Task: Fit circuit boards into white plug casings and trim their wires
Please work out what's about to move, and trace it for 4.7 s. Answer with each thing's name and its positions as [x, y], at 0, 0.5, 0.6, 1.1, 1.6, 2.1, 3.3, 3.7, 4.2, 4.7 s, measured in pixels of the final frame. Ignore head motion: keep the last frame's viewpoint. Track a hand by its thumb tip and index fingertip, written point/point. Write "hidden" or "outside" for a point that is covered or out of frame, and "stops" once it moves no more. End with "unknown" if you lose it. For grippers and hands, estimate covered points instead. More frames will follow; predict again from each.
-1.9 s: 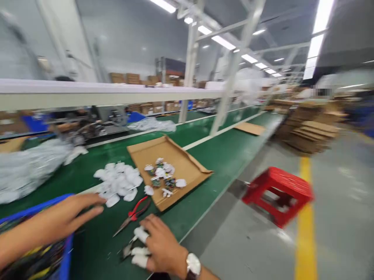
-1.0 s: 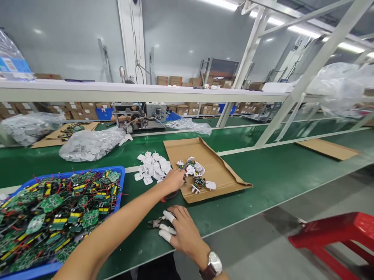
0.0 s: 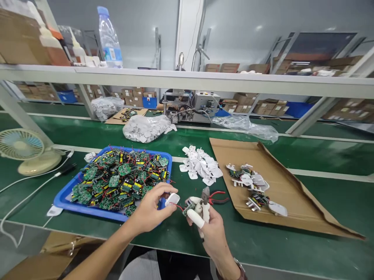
dark metal wire cutters: [205, 199] [183, 208] [197, 207] [195, 207] [192, 205] [196, 223] [190, 214] [193, 213] [186, 213] [186, 214]
white plug with wired circuit board: [174, 201] [163, 196] [166, 198] [180, 205] [174, 204] [174, 204] [176, 208] stops
left hand: [173, 204]/[177, 192] [167, 196]/[169, 189] [167, 196]/[172, 189] [180, 204]/[173, 206] [176, 204]/[177, 220] [177, 200]/[178, 216] [176, 208]/[182, 219] [173, 208]/[179, 221] [176, 211]/[180, 223] [177, 213]/[181, 223]
right hand: [188, 208]/[189, 200] [172, 221]/[174, 212] [181, 216]/[181, 208] [184, 208]/[184, 205] [182, 212]/[181, 215] [197, 236]/[191, 214] [208, 223]/[205, 230] [201, 221]/[195, 215] [201, 219]/[202, 229] [202, 220]/[197, 226]

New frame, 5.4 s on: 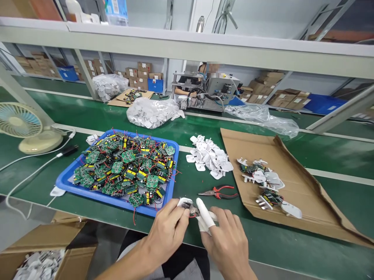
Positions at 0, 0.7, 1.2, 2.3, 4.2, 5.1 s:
dark metal wire cutters: [195, 212] [211, 209] [217, 208] [220, 219] [200, 199] [193, 203]
white plug with wired circuit board: [185, 203] [156, 182] [140, 159] [216, 145] hidden hidden
white plug with wired circuit board: [251, 178] [251, 178] [251, 178] [251, 178] [180, 199] [174, 201]
left hand: [185, 210]/[189, 220] [162, 192]/[165, 200] [145, 169]/[146, 159] [210, 148]/[216, 152] [178, 203]/[189, 209] [180, 205]/[182, 224]
right hand: [208, 217]/[206, 223] [221, 219]/[217, 211] [228, 222]/[224, 216] [231, 228]/[232, 217] [187, 208]/[190, 196] [191, 209]/[186, 197]

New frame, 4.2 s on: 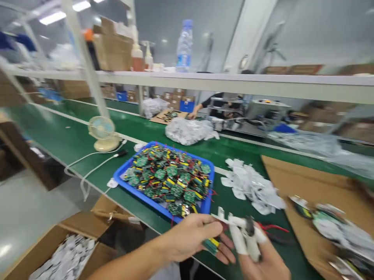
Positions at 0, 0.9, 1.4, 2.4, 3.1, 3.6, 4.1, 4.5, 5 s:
dark metal wire cutters: [250, 229] [241, 230] [231, 230] [229, 233] [224, 230] [263, 248] [288, 270] [288, 272] [292, 274]
white plug with wired circuit board: [222, 222] [215, 222] [211, 219] [209, 218] [214, 220] [191, 168] [191, 168] [236, 180] hidden
left hand: [228, 223]/[237, 236] [228, 225]/[230, 250] [222, 224]/[224, 243] [215, 222]/[218, 241] [221, 230]/[224, 250] [195, 176]/[198, 172] [195, 181]/[203, 173] [238, 184]/[245, 178] [327, 248]/[332, 245]
right hand: [234, 234]/[235, 222] [239, 236]/[231, 222] [255, 245]/[250, 248] [255, 247]/[245, 241] [242, 250]/[229, 241] [279, 272]/[271, 258] outside outside outside/[317, 278]

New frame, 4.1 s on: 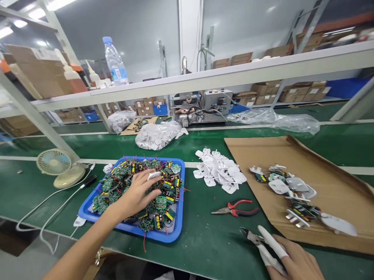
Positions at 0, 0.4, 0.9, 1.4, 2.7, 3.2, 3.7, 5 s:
dark metal wire cutters: [252, 237] [250, 240] [252, 240] [254, 240] hidden [189, 221] [190, 227] [192, 229]
white plug with wired circuit board: [154, 176] [203, 171] hidden hidden hidden hidden hidden hidden
white plug with wired circuit board: [299, 216] [299, 216] [299, 216] [271, 178] hidden [169, 225] [180, 223] [173, 224]
left hand: [157, 188]/[162, 177] [201, 175]/[206, 167] [273, 204]/[276, 200] [271, 171]/[266, 183] unknown
right hand: [270, 253]/[263, 245] [277, 257]/[264, 247] [286, 269]/[267, 235] [283, 263]/[271, 233] unknown

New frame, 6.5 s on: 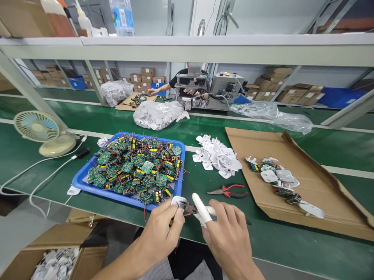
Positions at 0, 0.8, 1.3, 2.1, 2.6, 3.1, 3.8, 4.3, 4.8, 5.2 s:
dark metal wire cutters: [191, 209] [190, 209] [196, 210] [223, 211] [224, 213] [225, 211] [223, 217] [294, 217] [228, 196] [198, 197]
white plug with wired circuit board: [178, 203] [180, 202] [174, 196] [173, 143] hidden hidden hidden hidden hidden hidden
white plug with wired circuit board: [286, 179] [286, 179] [286, 179] [286, 179] hidden hidden [281, 186] [269, 210] [211, 198] [186, 198]
left hand: [179, 209]/[181, 224] [181, 210]/[182, 225] [179, 202]/[179, 216] [167, 150]/[178, 153] [295, 166]/[267, 179] [345, 204]/[323, 208] [271, 187]/[277, 187] [256, 204]/[244, 192] [208, 201]/[199, 193] [190, 209]/[188, 216]
right hand: [208, 214]/[207, 225] [207, 214]/[204, 224] [203, 217]/[197, 203] [233, 224]/[231, 209] [237, 224]/[238, 207] [229, 225]/[236, 207] [227, 231]/[238, 220] [261, 221]/[261, 205] [218, 205]/[218, 193] [197, 203]/[193, 193]

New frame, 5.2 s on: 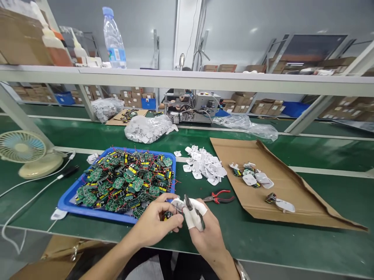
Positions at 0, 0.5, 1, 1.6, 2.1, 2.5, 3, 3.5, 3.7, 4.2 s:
dark metal wire cutters: [189, 205] [182, 208] [190, 211] [190, 213] [209, 212] [194, 219] [194, 220] [196, 222] [196, 227] [195, 223]
white plug with wired circuit board: [178, 206] [176, 206] [173, 202] [176, 207] [180, 216] [179, 212] [181, 213] stops
left hand: [183, 217]/[181, 224] [183, 217]/[179, 231] [182, 208]/[177, 226] [180, 212]/[181, 229] [180, 216]/[180, 238] [181, 216]/[182, 234] [184, 218]/[183, 237] [186, 222]/[185, 239] [186, 222]/[183, 244] [185, 220]/[184, 239]
right hand: [188, 210]/[184, 201] [189, 213]/[182, 203] [207, 218]/[198, 212] [212, 224]/[207, 230] [206, 224]/[199, 211] [214, 227]/[208, 229] [214, 228]/[211, 239] [215, 228]/[209, 230] [211, 235]/[203, 237] [216, 228]/[208, 226]

